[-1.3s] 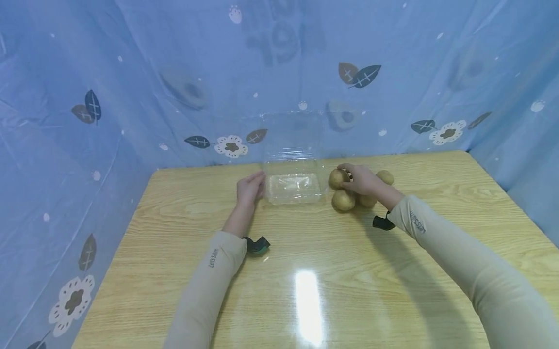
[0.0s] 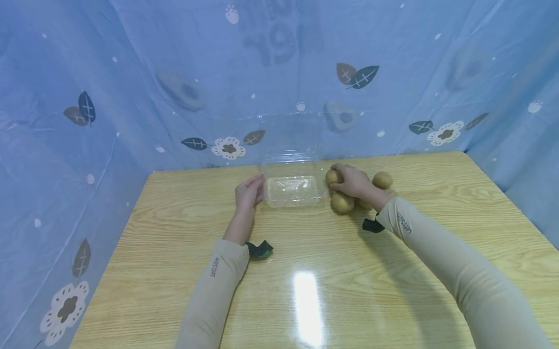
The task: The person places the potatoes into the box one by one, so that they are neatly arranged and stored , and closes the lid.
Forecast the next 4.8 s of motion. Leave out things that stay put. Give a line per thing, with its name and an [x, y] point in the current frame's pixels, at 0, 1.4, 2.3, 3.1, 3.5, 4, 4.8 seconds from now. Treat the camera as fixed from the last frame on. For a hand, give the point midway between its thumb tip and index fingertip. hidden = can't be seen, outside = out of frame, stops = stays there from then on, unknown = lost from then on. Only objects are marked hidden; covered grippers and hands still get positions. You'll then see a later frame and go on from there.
light brown potato: [335, 177] [297, 166] [274, 177] stops
right hand: [334, 176] [295, 165] [271, 176] [272, 176] [274, 177] [273, 175] [283, 173]

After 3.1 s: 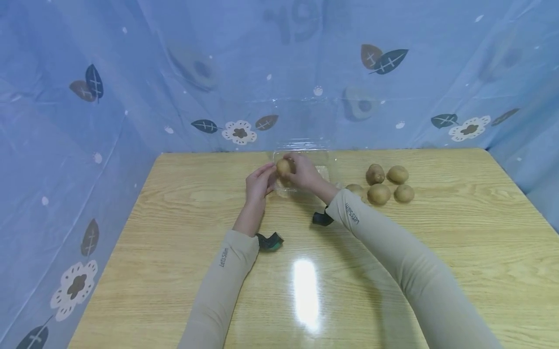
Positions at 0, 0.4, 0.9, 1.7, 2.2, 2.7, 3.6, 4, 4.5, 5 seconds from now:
dark brown potato: [375, 174] [375, 174] [375, 174] [375, 174] [374, 173] [374, 172] [374, 166] [369, 161] [333, 153] [314, 162]
right hand: [284, 165] [286, 167] [285, 165] [296, 163] [341, 154] [372, 165] [372, 165] [366, 158] [330, 153] [311, 162]

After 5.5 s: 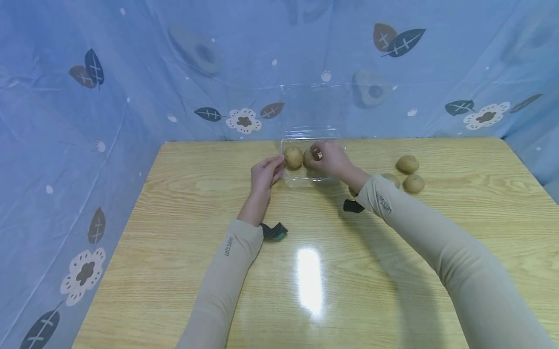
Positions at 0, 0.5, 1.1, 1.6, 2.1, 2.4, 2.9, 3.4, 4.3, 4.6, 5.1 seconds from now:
light brown potato: [407, 164] [407, 164] [407, 164] [407, 164] [407, 164] [407, 164] [407, 163] [409, 153] [331, 146] [328, 149] [326, 153]
right hand: [312, 156] [312, 156] [333, 145] [377, 147] [411, 152] [412, 157] [409, 161] [406, 150] [328, 143] [327, 145] [326, 150]

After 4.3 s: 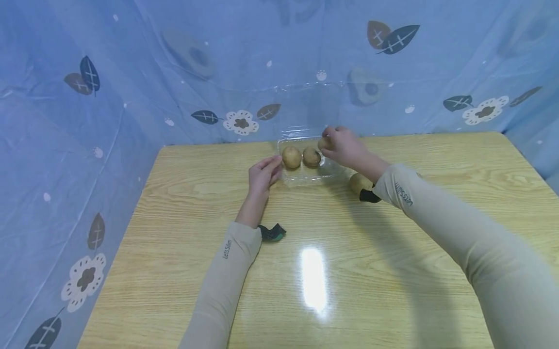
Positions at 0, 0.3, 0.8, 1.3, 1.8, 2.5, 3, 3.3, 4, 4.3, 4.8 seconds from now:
light brown potato: [360, 183] [360, 183] [360, 183] [360, 183] [360, 183] [360, 183] [360, 183] [360, 183] [358, 186] [359, 185] [362, 161]
right hand: [325, 143] [324, 145] [324, 150] [326, 143] [342, 138] [365, 158] [363, 171] [360, 177] [357, 183] [360, 181] [362, 158]

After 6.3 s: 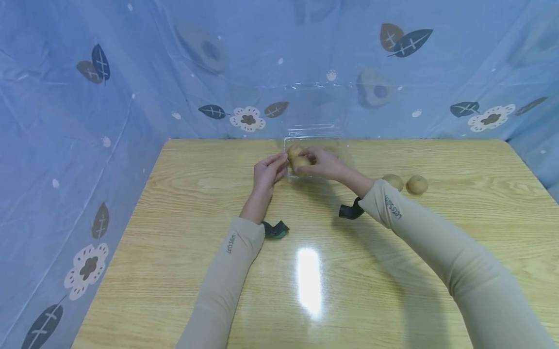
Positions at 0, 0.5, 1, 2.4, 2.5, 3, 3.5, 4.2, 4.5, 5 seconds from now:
right hand: [299, 162] [297, 163] [300, 159] [298, 166] [298, 166] [325, 162] [372, 163] [389, 179] stops

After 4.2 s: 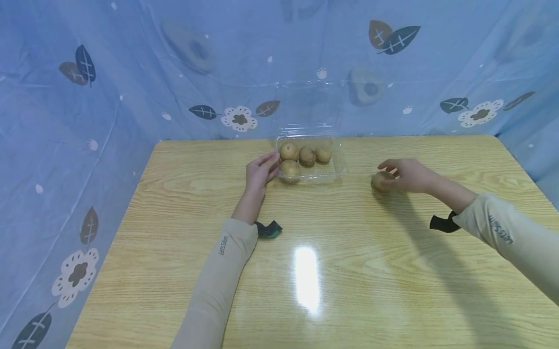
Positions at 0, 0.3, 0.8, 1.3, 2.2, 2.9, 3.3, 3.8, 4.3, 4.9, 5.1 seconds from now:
light brown potato: [382, 181] [381, 181] [379, 182] [375, 163] [319, 160] [310, 168] stops
right hand: [381, 176] [379, 179] [378, 178] [372, 162] [318, 158] [308, 166] [309, 167] [312, 162] [331, 158] [382, 162] [394, 162]

